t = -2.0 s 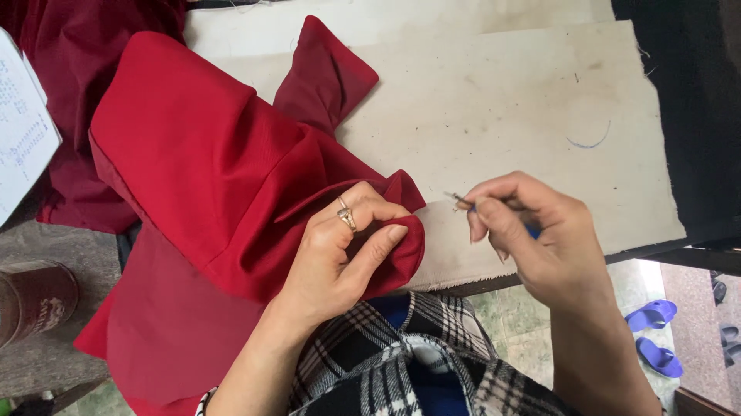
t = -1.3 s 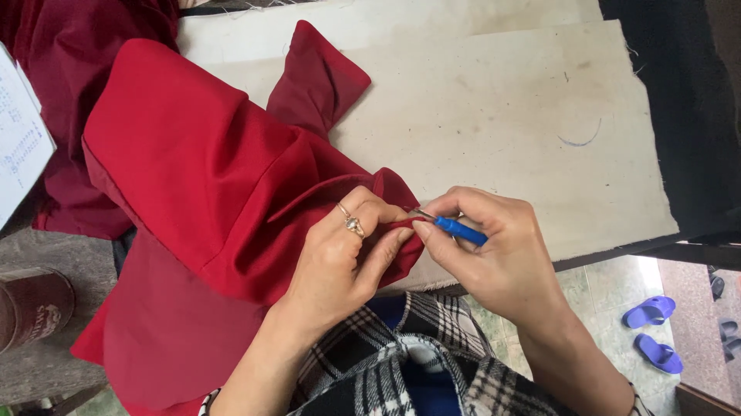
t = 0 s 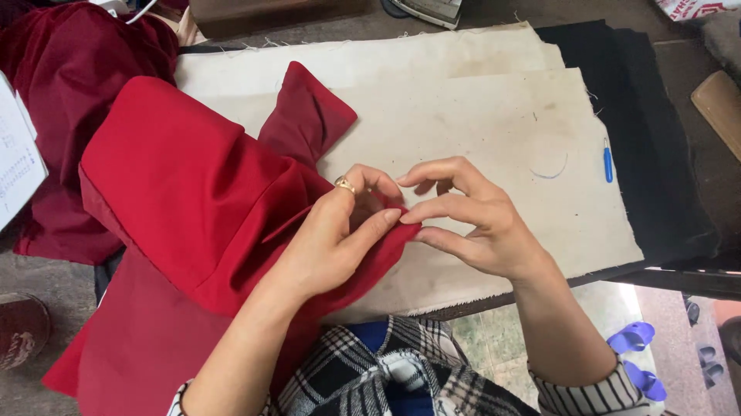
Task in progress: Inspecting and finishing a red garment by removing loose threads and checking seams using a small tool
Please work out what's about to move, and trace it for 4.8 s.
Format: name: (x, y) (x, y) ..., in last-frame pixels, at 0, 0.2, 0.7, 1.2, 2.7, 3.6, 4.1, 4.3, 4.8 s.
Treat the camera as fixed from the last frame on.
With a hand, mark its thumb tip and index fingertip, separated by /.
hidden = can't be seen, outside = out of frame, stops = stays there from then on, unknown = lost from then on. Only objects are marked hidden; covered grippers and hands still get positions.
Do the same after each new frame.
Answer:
red lined jacket: (211, 237) (213, 235) (219, 234) (263, 226) (252, 227) (225, 254) (217, 258) stops
blue seam ripper: (608, 161) (608, 161) (608, 161) (608, 161) (602, 158) (437, 269) (449, 245) (440, 243) (431, 257)
left hand: (395, 210)/(397, 204) (420, 263)/(399, 211) (403, 229)/(386, 231) (214, 233)/(253, 194) (380, 230)/(373, 220) (352, 238)/(358, 235) (355, 258)/(358, 238) (352, 247)/(361, 233) (360, 250)/(366, 234)
right hand: (414, 233)/(403, 218) (405, 228)/(408, 216) (418, 229)/(421, 212) (513, 141)/(504, 138) (611, 165)/(604, 155) (394, 268)/(391, 270) (413, 238)/(401, 242) (406, 234)/(395, 231) (388, 247)/(383, 243)

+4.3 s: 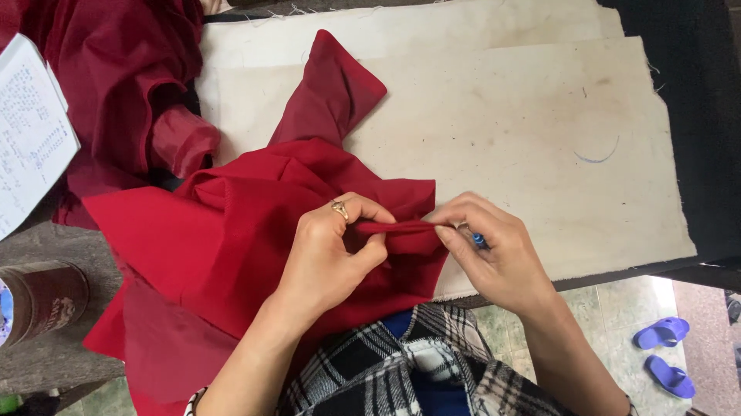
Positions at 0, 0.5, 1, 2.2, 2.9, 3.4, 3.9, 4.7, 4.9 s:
blue seam ripper: (476, 238) (467, 253) (474, 239) (474, 239) (449, 244) (461, 260) (463, 265) stops
left hand: (380, 238)/(390, 224) (389, 241)/(395, 225) (396, 245)/(390, 236) (401, 243)/(401, 228) (390, 246)/(392, 231) (381, 242)/(389, 230) (381, 242)/(394, 234) (389, 243)/(400, 230) (391, 244)/(396, 229)
right hand: (439, 227)/(427, 223) (420, 240)/(414, 236) (433, 236)/(431, 236) (436, 235)/(432, 237) (445, 254)/(421, 203) (429, 258)/(420, 249) (428, 263)/(423, 256) (429, 259)/(421, 256) (428, 253)/(416, 263)

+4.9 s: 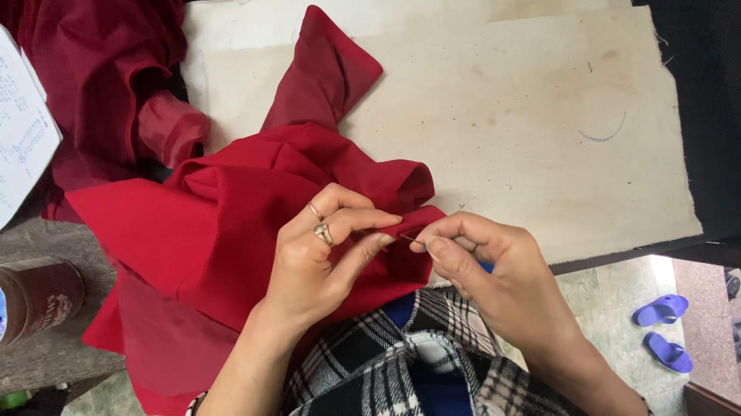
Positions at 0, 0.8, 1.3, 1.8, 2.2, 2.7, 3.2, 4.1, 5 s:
blue seam ripper: (469, 258) (474, 258) (487, 249) (467, 254) (468, 253) (484, 215) (452, 220) (478, 241) (491, 251)
left hand: (390, 234)/(394, 218) (401, 240)/(407, 225) (386, 229)/(393, 220) (390, 231)/(396, 221) (389, 232)/(398, 219) (395, 225)/(386, 232) (396, 228)/(396, 230) (394, 223)/(402, 223) (405, 229)/(410, 223)
right hand: (429, 242)/(416, 253) (434, 256)/(421, 247) (451, 242)/(432, 230) (434, 250)/(421, 241) (437, 253)/(424, 240) (442, 219)/(432, 208) (409, 230)/(421, 237) (438, 235)/(411, 217) (446, 244)/(416, 220)

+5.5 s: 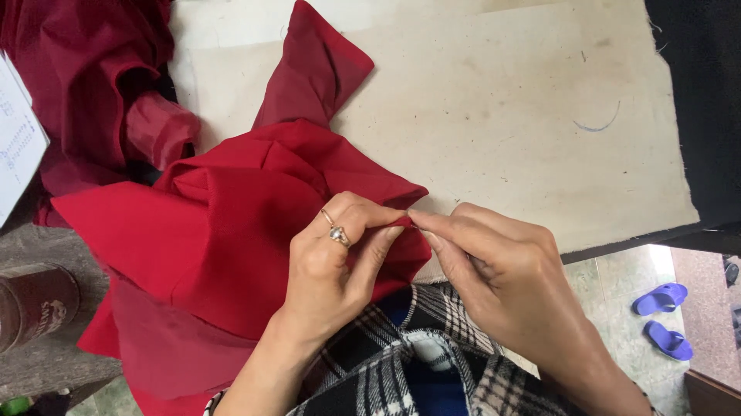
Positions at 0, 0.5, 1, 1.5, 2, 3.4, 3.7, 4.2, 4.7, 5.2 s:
red lined jacket: (223, 231) (225, 232) (225, 233) (224, 234) (226, 236) (340, 210) (377, 223) (419, 235) (377, 263) (416, 215)
blue seam ripper: (480, 245) (478, 242) (480, 233) (481, 224) (483, 215) outside stops
left hand: (399, 225)/(402, 220) (392, 224)/(398, 220) (392, 224)/(398, 220) (398, 223)/(394, 221) (384, 213)/(388, 216) (567, 86)/(576, 64) (607, 88)/(610, 64) (572, 207)/(546, 209) (255, 351)/(269, 350) (613, 193)/(601, 138)
right hand: (433, 241)/(404, 208) (436, 230)/(412, 208) (433, 241)/(405, 207) (427, 235)/(402, 205) (442, 194)/(423, 193) (651, 80)/(651, 48) (636, 111)/(641, 101) (673, 99)/(676, 95) outside (653, 154)/(655, 146)

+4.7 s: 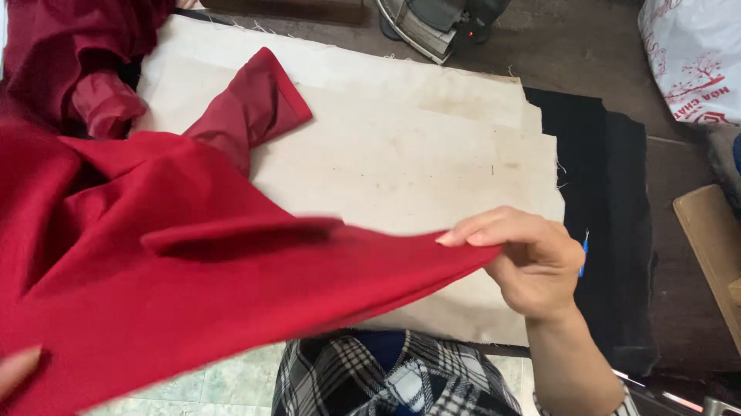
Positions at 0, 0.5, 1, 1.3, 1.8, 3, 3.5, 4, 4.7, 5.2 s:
red lined jacket: (162, 254) (164, 210) (175, 213) (167, 213) (155, 217) (149, 228) stops
left hand: (57, 313)/(79, 320) (358, 257)/(354, 208) (398, 262)/(389, 243) (379, 258)/(373, 253) (359, 262)/(358, 262) (334, 266)/(342, 253) (340, 266)/(335, 266) (337, 262)/(338, 254) (328, 257)/(331, 255) (336, 263)/(338, 266)
right hand: (464, 242)/(462, 235) (418, 242)/(411, 234) (416, 253)/(407, 248) (394, 261)/(387, 252) (379, 261)/(370, 254) (369, 258)/(361, 256) (370, 252)/(369, 262) (367, 256)/(358, 251) (370, 259)/(362, 262) (369, 258)/(362, 260)

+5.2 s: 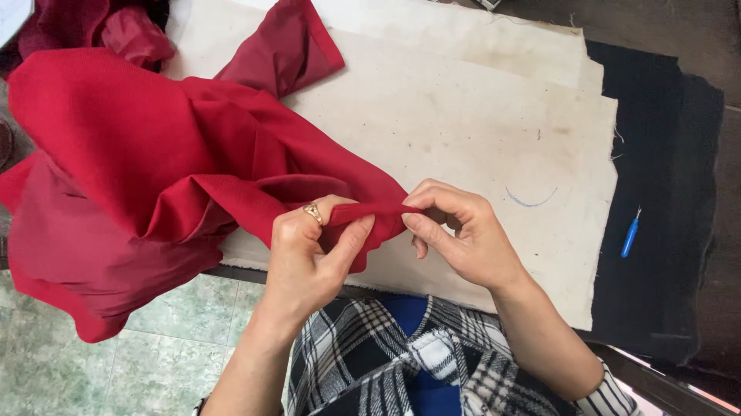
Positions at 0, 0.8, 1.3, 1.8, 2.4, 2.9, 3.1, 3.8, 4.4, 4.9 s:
red lined jacket: (178, 170) (181, 172) (188, 169) (188, 166) (210, 165) (287, 149) (309, 179) (202, 170) (102, 148) (194, 167)
left hand: (368, 219)/(371, 223) (388, 233)/(388, 224) (365, 238)/(371, 215) (325, 222)/(324, 201) (150, 196)/(77, 138) outside (44, 77)/(33, 34) outside (274, 155)/(296, 138) (311, 198)/(339, 173)
right hand: (403, 217)/(396, 219) (408, 228)/(404, 222) (444, 211)/(442, 200) (467, 195)/(471, 182) (594, 138)/(603, 127) (636, 235)/(641, 225) (594, 250)/(591, 236) (460, 197)/(448, 173) (287, 181)/(283, 169) (353, 186)/(361, 185)

